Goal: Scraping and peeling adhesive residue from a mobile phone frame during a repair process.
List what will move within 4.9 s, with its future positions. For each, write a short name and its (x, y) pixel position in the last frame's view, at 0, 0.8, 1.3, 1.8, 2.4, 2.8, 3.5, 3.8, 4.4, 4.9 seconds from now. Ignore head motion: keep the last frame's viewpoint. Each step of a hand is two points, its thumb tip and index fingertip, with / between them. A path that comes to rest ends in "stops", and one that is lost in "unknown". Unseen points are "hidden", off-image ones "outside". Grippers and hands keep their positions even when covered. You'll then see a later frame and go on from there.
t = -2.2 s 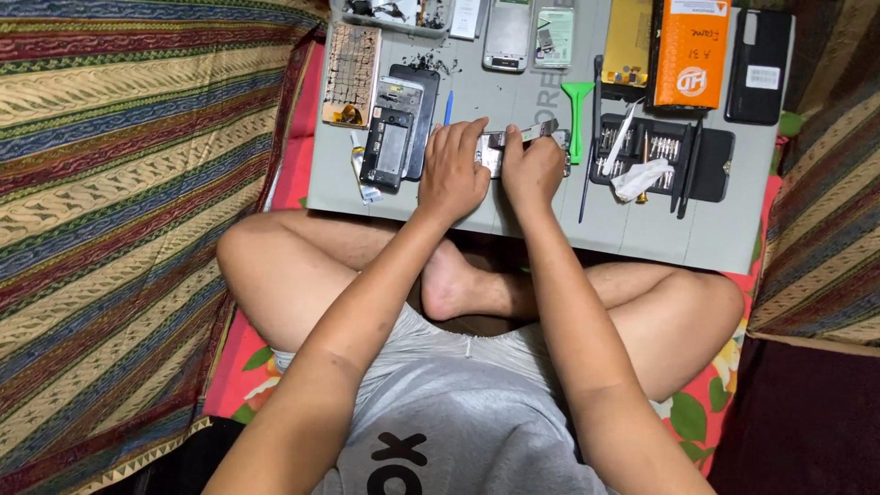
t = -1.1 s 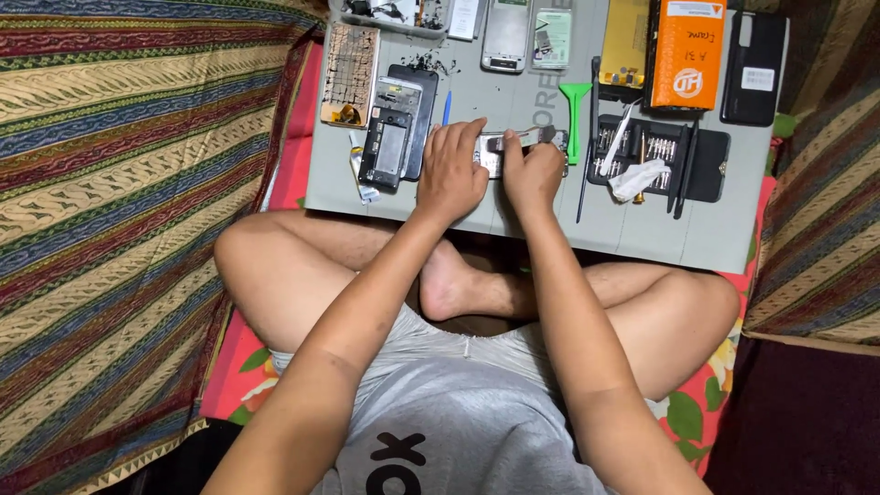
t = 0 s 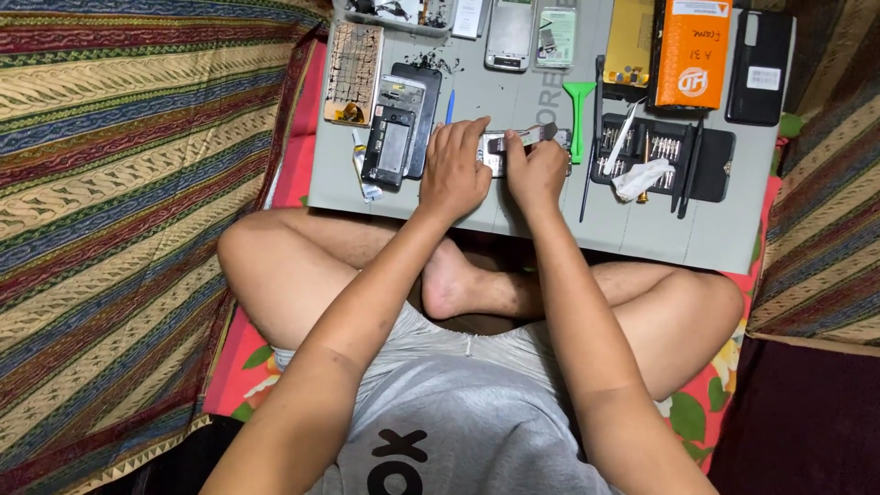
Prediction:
right hand: (513, 134)/(520, 167) (527, 132)/(540, 166) (519, 134)/(535, 165) stops

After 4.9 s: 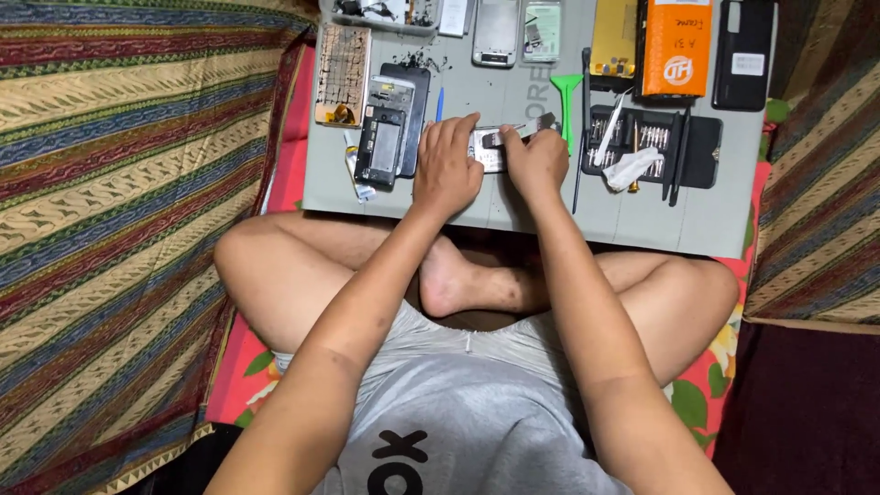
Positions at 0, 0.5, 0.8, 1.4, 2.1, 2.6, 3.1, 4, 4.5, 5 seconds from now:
flat metal scraper tool: (521, 131) (522, 129) (517, 131) (517, 130) (515, 134) (528, 125) (515, 133) (577, 165) (492, 173) (487, 176)
right hand: (508, 130)/(521, 162) (504, 130)/(519, 163) (502, 130)/(517, 163) (501, 131)/(516, 160) (502, 133)/(519, 162) (508, 132)/(521, 160) (505, 131)/(519, 160) (550, 160)/(562, 153) (484, 166)/(484, 153) (481, 177)/(481, 157)

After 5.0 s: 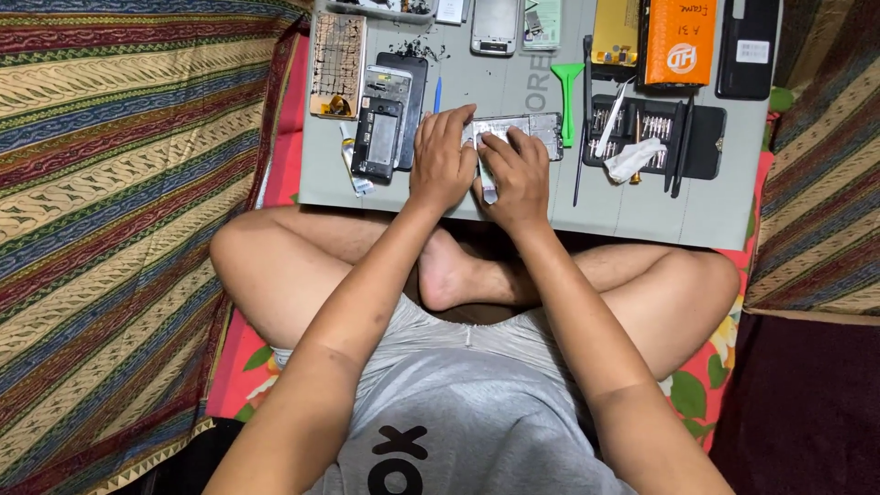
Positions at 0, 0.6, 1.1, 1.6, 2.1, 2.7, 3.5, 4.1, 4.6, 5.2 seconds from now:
flat metal scraper tool: (485, 170) (485, 174) (486, 174) (486, 173) (487, 172) (484, 177) (486, 174) (483, 173) (484, 165) (533, 167)
left hand: (468, 147)/(475, 108) (471, 144)/(474, 108) (471, 143)/(473, 108) (471, 143)/(472, 108) (462, 148)/(476, 126) (462, 146)/(468, 128) (457, 144)/(467, 128) (457, 143)/(467, 127) (456, 143)/(467, 127) (480, 146)/(478, 127)
right hand: (479, 172)/(479, 151) (478, 168)/(481, 154) (476, 169)/(481, 158) (475, 170)/(481, 157) (478, 173)/(482, 158) (472, 169)/(476, 156) (479, 178)/(477, 155) (476, 176)/(477, 151) (475, 169)/(475, 146) (525, 150)/(529, 132)

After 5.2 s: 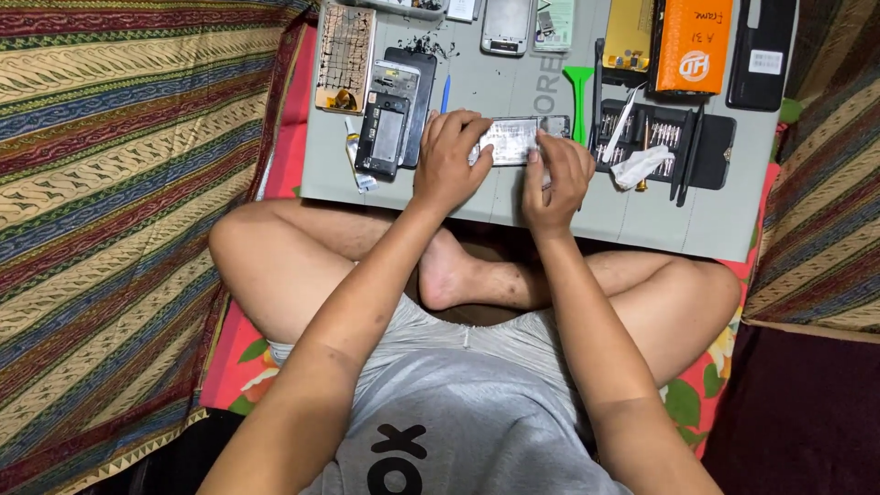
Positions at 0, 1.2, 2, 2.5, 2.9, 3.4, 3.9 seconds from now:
flat metal scraper tool: (542, 168) (506, 172) (494, 167) (497, 168) (498, 168) (502, 160) (531, 168)
left hand: (488, 145)/(487, 125) (473, 144)/(477, 111) (474, 143)/(476, 112) (474, 142)/(475, 111) (474, 143)/(474, 110) (473, 141)/(476, 113) (480, 148)/(482, 133)
right hand: (534, 151)/(539, 132) (494, 161)/(500, 147) (489, 161)/(489, 147) (492, 163)/(490, 150) (496, 162)/(491, 154) (496, 158)/(498, 152) (528, 166)/(539, 191)

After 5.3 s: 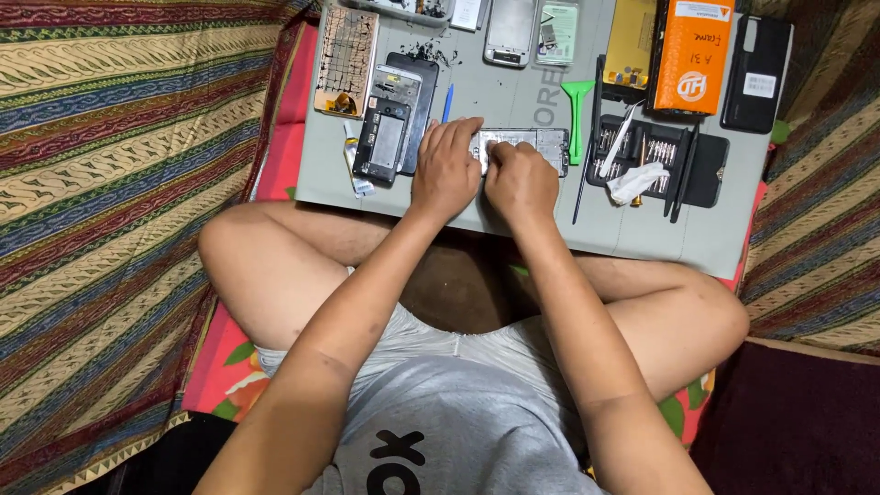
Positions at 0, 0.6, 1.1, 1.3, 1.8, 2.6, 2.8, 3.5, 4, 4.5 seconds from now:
right hand: (497, 159)/(495, 154) (496, 162)/(493, 153) (497, 163)/(493, 154) (497, 161)/(493, 153) (497, 162)/(494, 150) (507, 156)/(507, 149) (504, 157)/(505, 148) (507, 156)/(505, 148) (508, 155)/(506, 150) (509, 157)/(514, 146)

